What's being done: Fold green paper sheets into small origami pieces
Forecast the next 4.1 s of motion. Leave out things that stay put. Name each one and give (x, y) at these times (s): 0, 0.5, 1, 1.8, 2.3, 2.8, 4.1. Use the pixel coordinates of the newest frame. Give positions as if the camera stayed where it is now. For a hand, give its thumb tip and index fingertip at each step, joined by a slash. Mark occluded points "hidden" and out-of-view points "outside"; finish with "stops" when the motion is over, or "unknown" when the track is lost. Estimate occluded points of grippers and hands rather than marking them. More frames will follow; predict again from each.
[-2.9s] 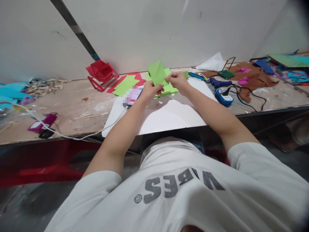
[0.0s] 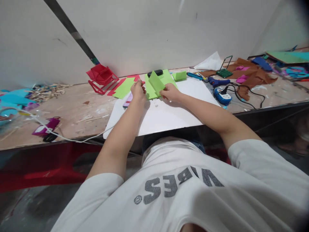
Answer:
creased green paper strip: (156, 83) (156, 91) (156, 84) (157, 82) (157, 81) (154, 81) (154, 81)
left hand: (144, 72)/(143, 82) (154, 75)/(145, 77) (150, 79)/(154, 80) (142, 77)/(146, 79) (148, 76)/(148, 80) (159, 76)/(147, 71) (161, 78)/(147, 70)
right hand: (159, 93)/(164, 96) (154, 91)/(160, 93) (156, 83)/(161, 81) unknown

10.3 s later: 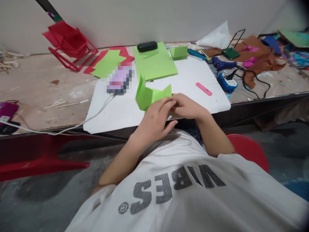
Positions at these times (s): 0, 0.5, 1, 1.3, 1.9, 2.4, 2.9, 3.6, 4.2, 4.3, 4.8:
creased green paper strip: (153, 96) (151, 101) (155, 102) (154, 102) (156, 101) (155, 101) (154, 101) (158, 103) stops
left hand: (176, 122)/(176, 104) (167, 121)/(164, 107) (169, 124)/(168, 114) (170, 127)/(169, 116) (171, 127)/(170, 116) (167, 121)/(169, 116) (165, 118)/(166, 117) (153, 105)/(154, 106) (153, 107)/(153, 99) (152, 107)/(153, 97) (161, 115)/(162, 100)
right hand: (167, 109)/(170, 109) (169, 101)/(175, 104) (172, 116)/(178, 110) (172, 115)/(182, 112) (171, 113)/(176, 113) (169, 110)/(174, 110) (168, 110)/(168, 107) (164, 109)/(161, 104) (162, 106)/(160, 101) (162, 106)/(160, 101) (164, 105)/(161, 102)

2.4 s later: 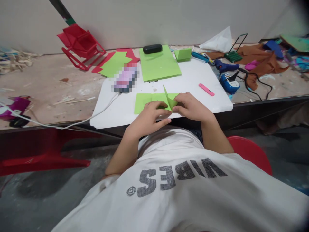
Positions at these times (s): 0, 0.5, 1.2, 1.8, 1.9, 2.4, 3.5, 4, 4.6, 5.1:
creased green paper strip: (159, 99) (158, 99) (162, 102) (160, 102) (160, 102) (161, 103) (159, 102) (158, 101) (153, 103) (158, 110)
left hand: (170, 119)/(172, 115) (168, 116)/(169, 115) (157, 103)/(158, 104) (157, 105)/(157, 98) (156, 105)/(157, 96) (164, 113)/(165, 99) (166, 121)/(168, 103) (165, 122)/(171, 107) (167, 121)/(170, 110) (161, 120)/(164, 116)
right hand: (173, 108)/(178, 108) (171, 108)/(172, 106) (167, 107)/(165, 103) (166, 105)/(163, 100) (165, 105)/(163, 100) (168, 104)/(164, 101) (169, 108)/(167, 96) (174, 105)/(175, 100) (162, 108)/(163, 101) (176, 90)/(176, 97)

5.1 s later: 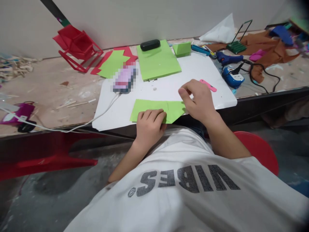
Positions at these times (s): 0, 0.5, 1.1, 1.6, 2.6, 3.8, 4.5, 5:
creased green paper strip: (158, 109) (152, 106) (151, 95) (134, 83) (163, 93) (155, 90) stops
left hand: (163, 120)/(165, 115) (152, 111)/(152, 109) (148, 102)/(149, 100) (137, 93)/(135, 95) (146, 91)/(129, 82) (160, 104)/(159, 106) (158, 102)/(161, 96) (156, 100)/(157, 92)
right hand: (176, 88)/(176, 95) (168, 115)/(172, 111) (170, 104)/(167, 106) (167, 114)/(160, 109) (172, 82)/(180, 56) (170, 100)/(164, 100) (171, 99)/(166, 99) (171, 96)/(166, 98)

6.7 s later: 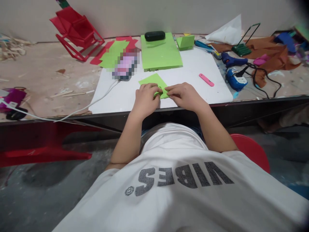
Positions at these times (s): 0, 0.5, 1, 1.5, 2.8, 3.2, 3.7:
creased green paper strip: (155, 84) (155, 83) (155, 83) (156, 83) (159, 89) (154, 69) (162, 61)
left hand: (156, 96)/(162, 94) (156, 97)/(165, 91) (160, 96)/(166, 91) (158, 97)/(165, 90) (154, 94)/(156, 95) (148, 55)/(150, 62) (161, 46)/(158, 52)
right hand: (171, 97)/(164, 98) (171, 98)/(164, 100) (171, 99)/(166, 100) (172, 99)/(169, 100) (170, 97)/(162, 93) (161, 66)/(157, 64) (165, 47)/(168, 47)

